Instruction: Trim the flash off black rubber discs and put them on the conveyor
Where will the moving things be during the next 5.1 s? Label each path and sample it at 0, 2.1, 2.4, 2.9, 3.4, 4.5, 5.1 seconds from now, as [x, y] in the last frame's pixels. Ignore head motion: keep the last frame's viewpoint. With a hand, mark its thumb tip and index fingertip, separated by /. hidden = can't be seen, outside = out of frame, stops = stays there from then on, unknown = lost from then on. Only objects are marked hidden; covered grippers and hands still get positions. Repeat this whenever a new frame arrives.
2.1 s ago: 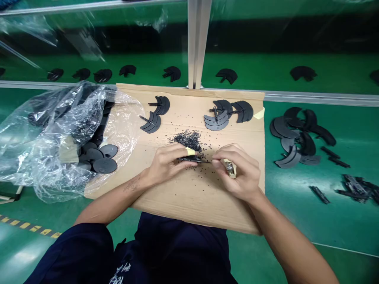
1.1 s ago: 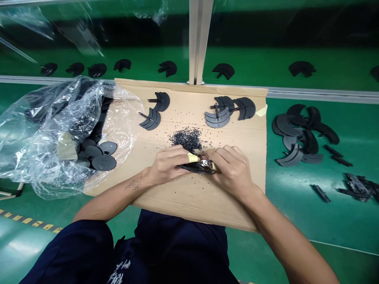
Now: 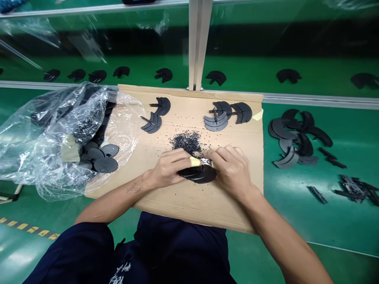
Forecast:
yellow-handled cutters: [207, 163] hidden [213, 150] [210, 167] [220, 153] stops
black rubber disc with curved piece: [198, 173] [127, 72] stops
black curved piece with stem: [76, 75] [68, 51] [99, 70] [179, 184] [200, 172] [199, 151] [196, 152]
black rubber disc: hidden hidden hidden hidden [117, 154] [187, 151] [191, 153]
left hand: [196, 167]/[199, 166] [66, 57]/[66, 57] [94, 77]/[98, 77] [145, 160]/[145, 157] [122, 154]/[116, 156] [189, 145]/[185, 140] [192, 148]/[189, 142]

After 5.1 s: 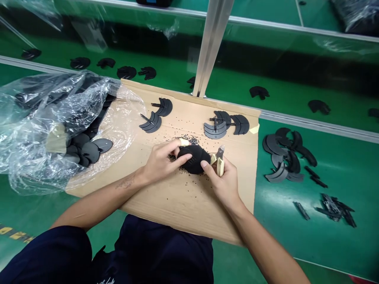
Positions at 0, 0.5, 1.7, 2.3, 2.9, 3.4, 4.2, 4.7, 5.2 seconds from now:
yellow-handled cutters: [219, 162] [219, 163] [211, 176] [211, 173] [217, 170] [212, 179] [209, 167] stops
black curved piece with stem: [199, 159] [198, 159] [194, 167] [194, 166] [191, 164] [189, 181] [192, 167] stops
black rubber disc: [189, 158] [189, 157] [185, 165] [184, 164] [183, 163] [175, 178] [184, 166] [183, 166] [184, 169]
left hand: [191, 153]/[188, 147] [189, 151]/[191, 144] [194, 167]/[199, 158] [193, 168]/[198, 158] [186, 157]/[198, 160] [194, 173]/[193, 174] [195, 169]/[199, 163] [195, 170]/[200, 161] [195, 174]/[200, 164]
right hand: [201, 158]/[208, 164] [201, 160]/[208, 164] [202, 168]/[196, 166] [199, 168]/[194, 165] [198, 166]/[198, 165] [195, 175]/[193, 175] [213, 164]/[203, 157] [213, 162]/[204, 157] [213, 162]/[206, 164]

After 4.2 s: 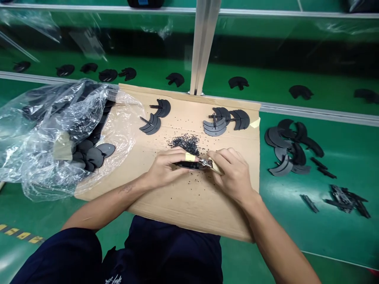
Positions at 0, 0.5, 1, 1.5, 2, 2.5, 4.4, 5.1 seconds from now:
yellow-handled cutters: [210, 164] [209, 164] [208, 166] [208, 160] [204, 180] [229, 172] [218, 158] hidden
black curved piece with stem: [192, 165] [191, 165] [191, 167] [192, 163] [191, 165] [194, 166] [172, 110] [133, 70]
black rubber disc: [185, 164] [184, 164] [185, 167] [186, 163] [187, 165] [188, 165] [162, 116] [131, 72]
left hand: [196, 167]/[200, 160] [196, 168]/[200, 159] [196, 172]/[201, 162] [194, 164]/[200, 158] [189, 160]/[196, 158] [191, 163]/[199, 159] [151, 101]/[171, 111] [127, 64]/[129, 57]
right hand: [214, 161]/[204, 155] [215, 159]/[205, 155] [215, 159]/[208, 161] [217, 158]/[208, 155] [206, 167]/[198, 168] [212, 163]/[210, 164] [216, 155]/[208, 147] unknown

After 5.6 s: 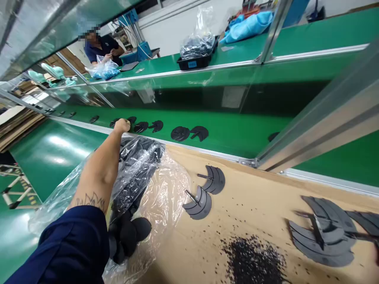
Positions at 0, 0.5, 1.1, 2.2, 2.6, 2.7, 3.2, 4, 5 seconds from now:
black curved piece with stem: [130, 121] [151, 125] outside outside outside outside outside outside outside
left hand: [136, 120]/[132, 118] [143, 127]/[139, 127] [168, 278]/[168, 273] unknown

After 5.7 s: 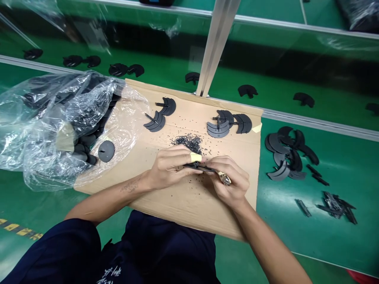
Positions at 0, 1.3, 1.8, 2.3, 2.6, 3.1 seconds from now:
yellow-handled cutters: [224, 178] [219, 161] [224, 172] [211, 166] stops
black curved piece with stem: [204, 168] [195, 163] [199, 162] [202, 169] [202, 170] [204, 173]
left hand: [203, 170]/[209, 160] [201, 167]/[204, 161] [195, 158]/[201, 154] [200, 168]/[205, 163] [200, 171]/[205, 164] [200, 171]/[204, 168]
right hand: [207, 169]/[204, 167] [218, 156]/[214, 158] [214, 164]/[209, 165] [215, 161]/[208, 161] [214, 158]/[209, 162] [213, 158]/[209, 162]

